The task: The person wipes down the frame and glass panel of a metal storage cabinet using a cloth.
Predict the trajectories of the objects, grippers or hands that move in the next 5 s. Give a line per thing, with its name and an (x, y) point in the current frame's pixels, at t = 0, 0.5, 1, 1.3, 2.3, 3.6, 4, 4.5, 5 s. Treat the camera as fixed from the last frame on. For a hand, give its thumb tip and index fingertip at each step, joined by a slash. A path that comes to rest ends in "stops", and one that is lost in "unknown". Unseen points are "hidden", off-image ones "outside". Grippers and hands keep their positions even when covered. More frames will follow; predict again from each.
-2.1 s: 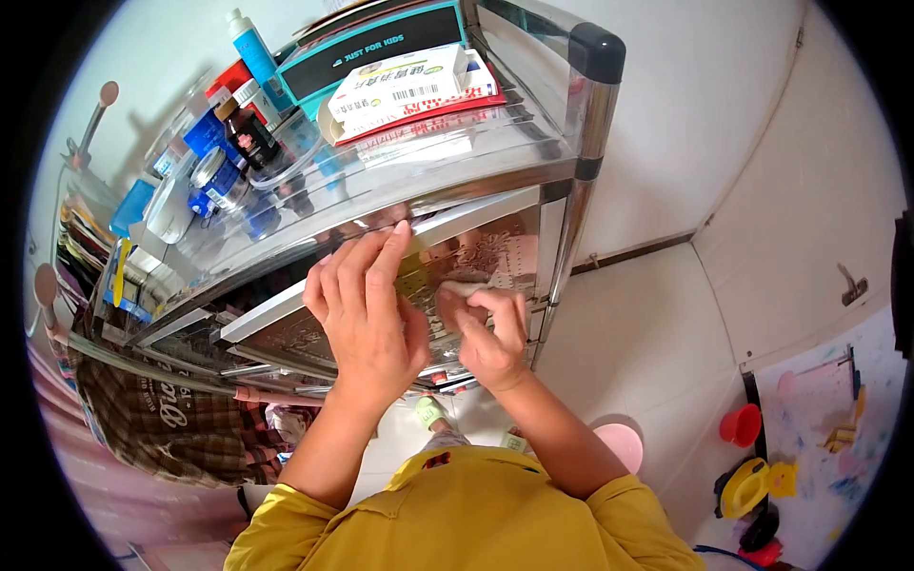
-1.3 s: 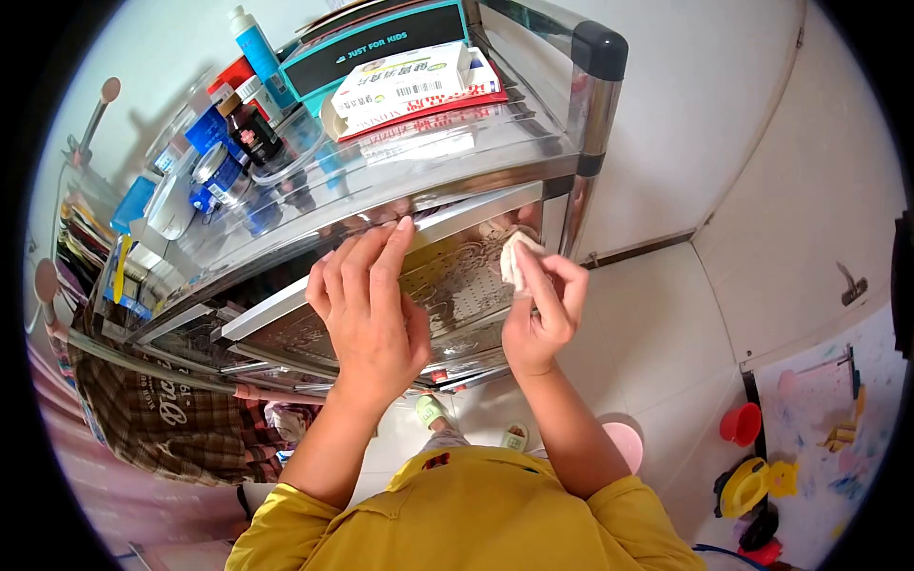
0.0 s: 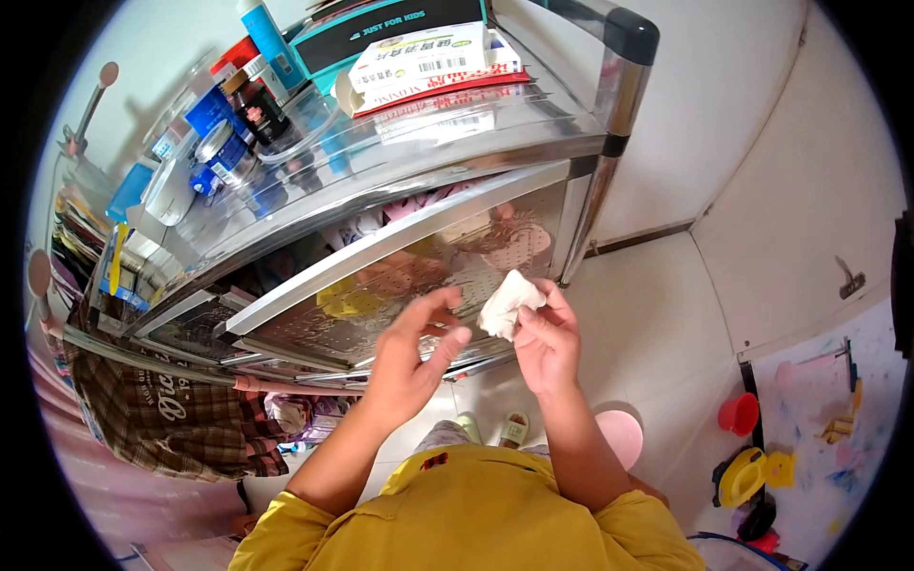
small white cloth: (508, 304) (454, 343) (478, 342) (505, 341) (484, 357) (458, 332) (516, 290) (517, 281) (504, 270)
left hand: (458, 338)/(460, 305) (457, 370)/(437, 327) (422, 385)/(415, 358) (456, 377)/(453, 355) (470, 363)/(466, 354) (258, 311)/(267, 327) (266, 330)/(268, 316) (360, 299)/(347, 241) (375, 287)/(371, 227)
right hand: (523, 307)/(523, 278) (457, 351)/(463, 321) (474, 348)/(481, 326) (504, 347)/(504, 322) (491, 372)/(482, 320) (456, 335)/(461, 303) (509, 302)/(522, 281) (517, 289)/(528, 266) (506, 288)/(510, 263)

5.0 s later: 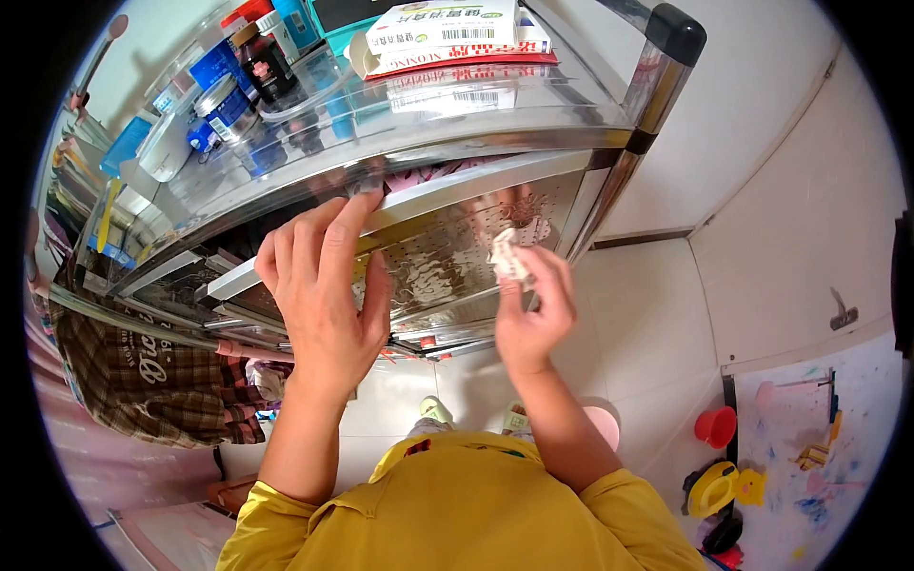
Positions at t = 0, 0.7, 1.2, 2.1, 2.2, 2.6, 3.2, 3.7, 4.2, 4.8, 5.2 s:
small white cloth: (507, 256) (480, 262) (493, 258) (451, 302) (452, 305) (450, 304) (466, 330) (480, 311) (535, 249) (520, 247) (503, 258)
metal-framed patterned glass cabinet door: (411, 261) (411, 260) (410, 259) (399, 258) (399, 258) (399, 258) (399, 258) (399, 258) (403, 251) stops
left hand: (370, 261)/(374, 195) (361, 266)/(373, 192) (355, 265)/(368, 192) (469, 335)/(439, 279) (461, 323)/(440, 282) (420, 294)/(431, 285) (435, 337)/(445, 315) (389, 306)/(387, 285) (348, 256)/(339, 200) (340, 260)/(340, 198) (337, 264)/(339, 196)
right hand: (507, 274)/(515, 249) (481, 276)/(491, 246) (496, 279)/(500, 243) (467, 313)/(461, 288) (474, 309)/(463, 293) (498, 296)/(482, 282) (502, 329)/(474, 311) (480, 337)/(472, 319) (519, 270)/(532, 257) (503, 257)/(512, 241) (496, 273)/(499, 252)

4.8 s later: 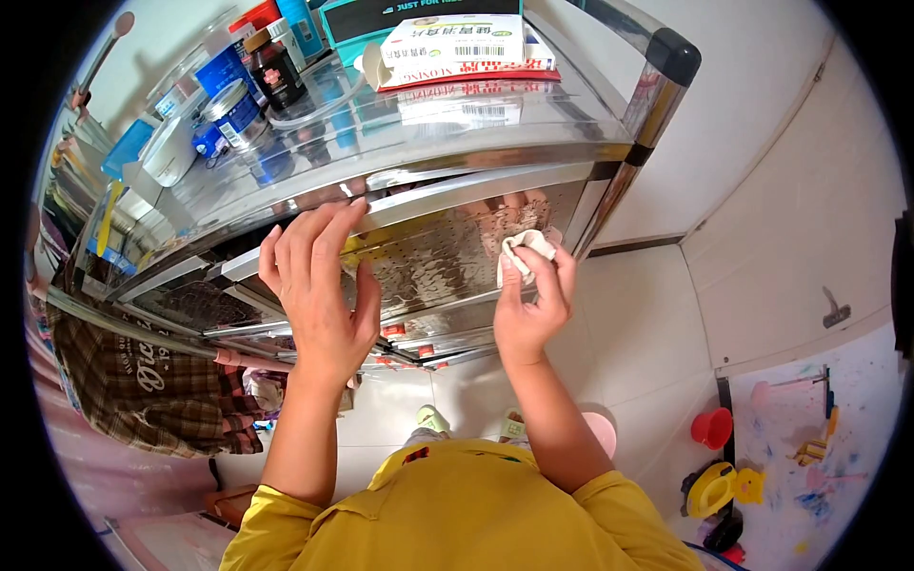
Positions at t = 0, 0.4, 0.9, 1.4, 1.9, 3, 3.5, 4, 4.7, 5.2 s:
small white cloth: (524, 254) (509, 264) (454, 272) (491, 264) (539, 249) (526, 246) (548, 251) (501, 280) (552, 251) (560, 251)
right hand: (507, 263)/(517, 248) (501, 279)/(505, 259) (459, 290)/(451, 264) (480, 280)/(485, 249) (517, 266)/(534, 236) (506, 269)/(509, 238) (518, 273)/(525, 243) (507, 293)/(492, 268) (528, 275)/(536, 243) (533, 268)/(546, 240)

